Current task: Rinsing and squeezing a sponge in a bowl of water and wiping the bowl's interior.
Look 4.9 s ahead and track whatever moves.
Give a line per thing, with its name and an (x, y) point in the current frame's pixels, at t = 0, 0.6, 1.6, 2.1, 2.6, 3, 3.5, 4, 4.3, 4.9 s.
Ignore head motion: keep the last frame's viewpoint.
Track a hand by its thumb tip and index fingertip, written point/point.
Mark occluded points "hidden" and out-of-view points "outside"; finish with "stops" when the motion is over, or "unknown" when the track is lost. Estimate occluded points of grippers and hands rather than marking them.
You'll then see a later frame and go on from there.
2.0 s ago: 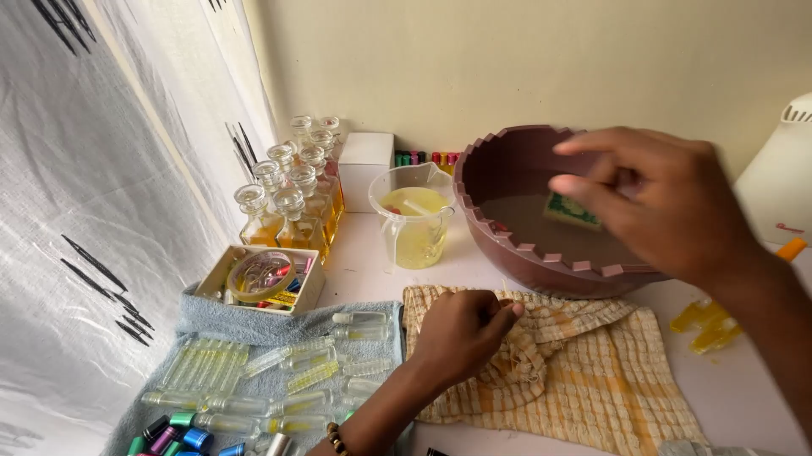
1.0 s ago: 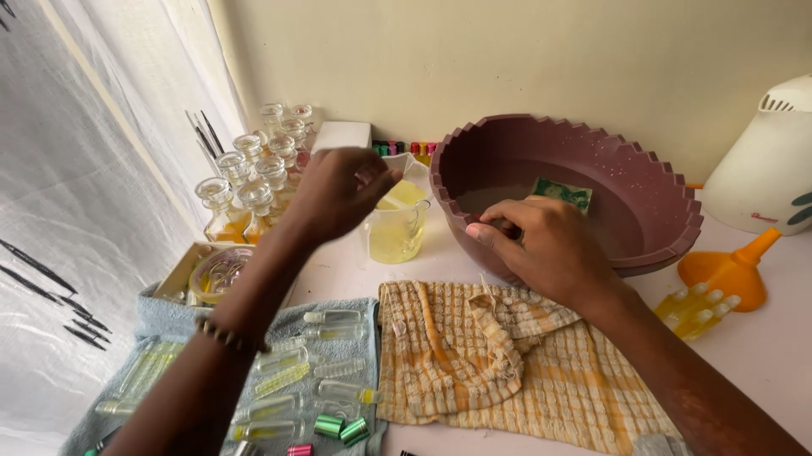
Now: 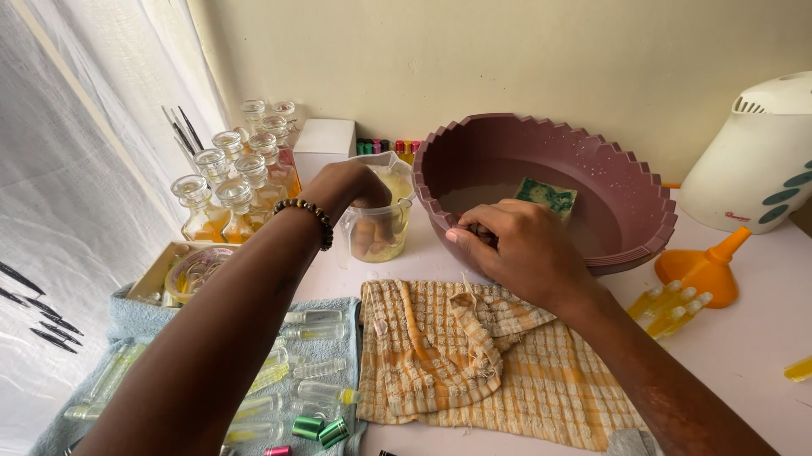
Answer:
left hand: (387, 226)/(358, 206) (377, 205)/(383, 197) (387, 202)/(385, 193) (380, 204)/(383, 195) (381, 190)/(383, 180) (387, 195)/(387, 155) (371, 184)/(353, 120) (414, 192)/(344, 110) (422, 215)/(349, 116) (411, 222)/(377, 149)
right hand: (457, 232)/(463, 225) (456, 230)/(463, 224) (458, 229)/(462, 224) (458, 229)/(465, 225) (459, 230)/(465, 222) (455, 219)/(453, 208) (369, 179)/(376, 182) (372, 170)/(368, 167) (368, 200)/(356, 201) (368, 195)/(366, 195)

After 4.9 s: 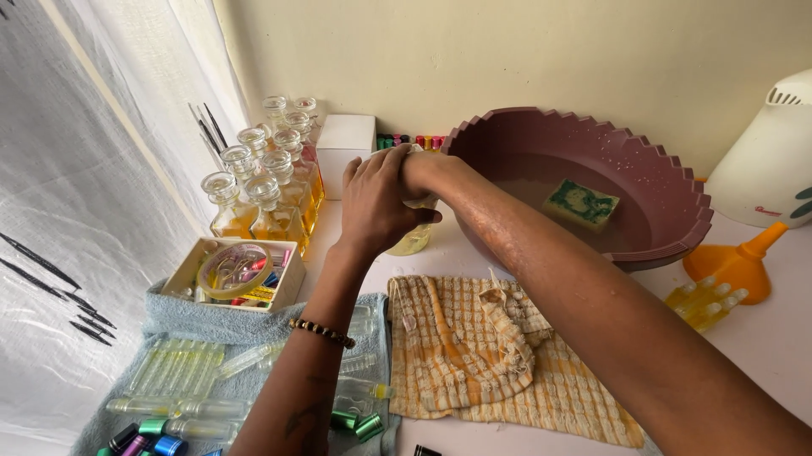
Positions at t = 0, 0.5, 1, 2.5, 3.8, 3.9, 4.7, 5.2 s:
left hand: (444, 220)/(409, 147) (441, 216)/(410, 150) (440, 214)/(409, 147) (447, 217)/(395, 124) (447, 220)/(388, 137) (448, 219)/(388, 136) (444, 215)/(377, 126) (444, 215)/(375, 127)
right hand: (398, 193)/(394, 193) (444, 221)/(439, 220) (459, 242)/(453, 239) (411, 196)/(407, 198) (410, 200)/(402, 202) (408, 200)/(400, 203) (398, 132)/(386, 129) (397, 129)/(417, 133)

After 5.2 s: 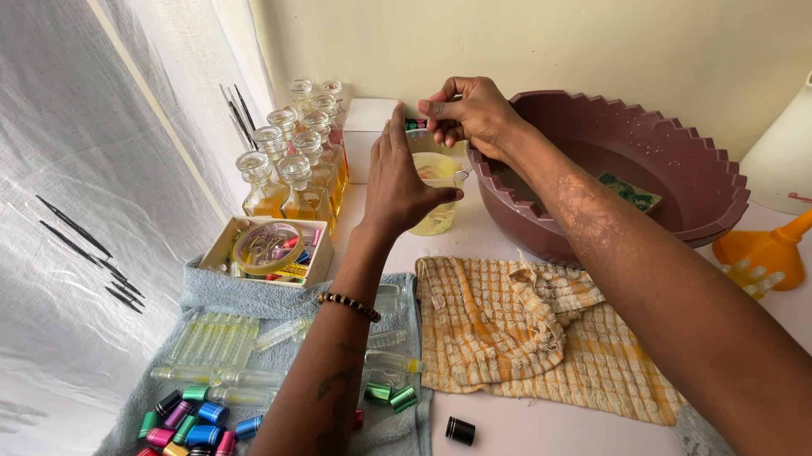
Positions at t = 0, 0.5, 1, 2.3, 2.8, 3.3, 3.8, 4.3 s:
right hand: (416, 106)/(436, 111) (429, 88)/(429, 103) (422, 99)/(408, 102) (431, 177)/(420, 175) (423, 178)/(415, 178) (428, 181)/(424, 183) (418, 179)/(413, 177) (422, 185)/(419, 184)

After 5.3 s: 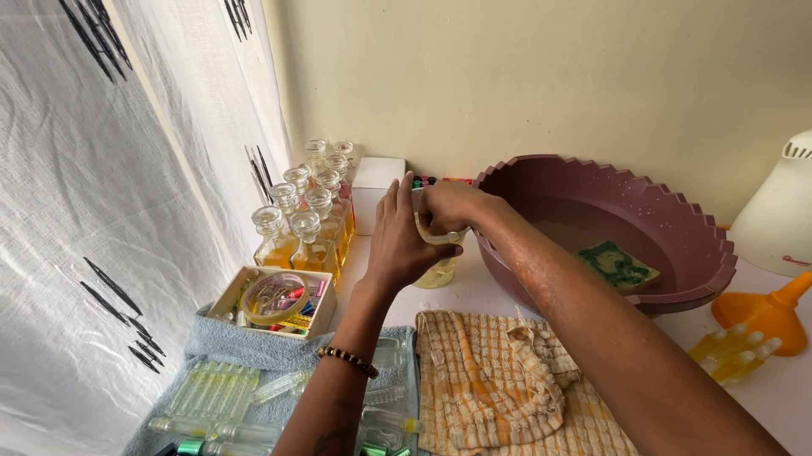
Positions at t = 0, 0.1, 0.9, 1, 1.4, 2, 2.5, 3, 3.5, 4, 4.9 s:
left hand: (467, 250)/(409, 171) (466, 250)/(408, 171) (466, 252)/(408, 172) (466, 251)/(409, 172) (466, 251)/(407, 171) (465, 250)/(408, 172) (465, 249)/(408, 169) (463, 251)/(405, 166) (465, 250)/(410, 169) (464, 252)/(415, 175) (459, 251)/(423, 191)
right hand: (432, 234)/(430, 232) (429, 237)/(429, 234) (436, 236)/(432, 232) (431, 239)/(429, 233) (433, 238)/(427, 235) (431, 240)/(427, 238) (425, 238)/(424, 234) (418, 228)/(421, 230) (417, 228)/(411, 227) (412, 223)/(418, 232) (427, 238)/(423, 236)

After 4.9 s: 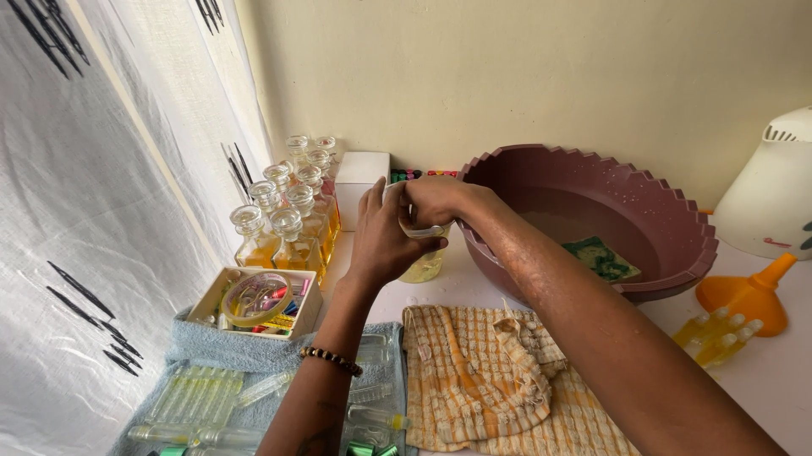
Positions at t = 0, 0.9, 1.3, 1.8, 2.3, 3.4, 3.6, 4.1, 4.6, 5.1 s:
left hand: (444, 244)/(406, 185) (447, 242)/(406, 184) (448, 244)/(406, 185) (447, 243)/(406, 186) (447, 246)/(406, 187) (445, 241)/(404, 188) (445, 242)/(404, 188) (446, 244)/(405, 186) (450, 249)/(398, 171) (448, 254)/(399, 172)
right hand: (413, 232)/(409, 231) (407, 236)/(404, 233) (411, 234)/(410, 230) (414, 236)/(411, 228) (408, 232)/(407, 228) (413, 235)/(411, 232) (412, 234)/(411, 231) (409, 231)/(412, 230) (409, 199)/(401, 202) (425, 162)/(417, 150)

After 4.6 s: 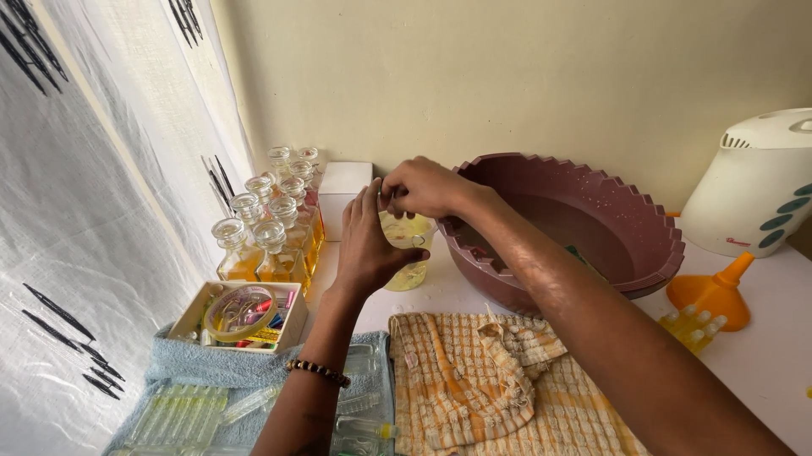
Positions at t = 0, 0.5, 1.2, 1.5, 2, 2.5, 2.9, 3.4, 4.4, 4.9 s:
green and yellow sponge: (577, 255) (577, 255) (577, 255) (577, 255) (577, 255) (577, 255) (577, 255) (554, 269) (555, 202) (538, 199)
small clear plastic bottle stopper: hidden (407, 170) (398, 181) (394, 185) (413, 193) (493, 216) (516, 218) hidden hidden hidden
left hand: (431, 256)/(379, 180) (430, 260)/(380, 181) (429, 261)/(380, 187) (429, 258)/(372, 177) (430, 260)/(378, 181) (501, 228)/(490, 197) (520, 225)/(522, 227) (505, 203)/(490, 202) (529, 216)/(528, 224) (518, 197)/(527, 202)
right hand: (391, 208)/(383, 210) (405, 172)/(396, 160) (400, 244)/(392, 243) (393, 187)/(386, 183) (414, 190)/(414, 193) (494, 212)/(503, 210) (521, 215)/(537, 198) (568, 301)/(546, 271) (564, 198)/(545, 184) (544, 191)/(533, 186)

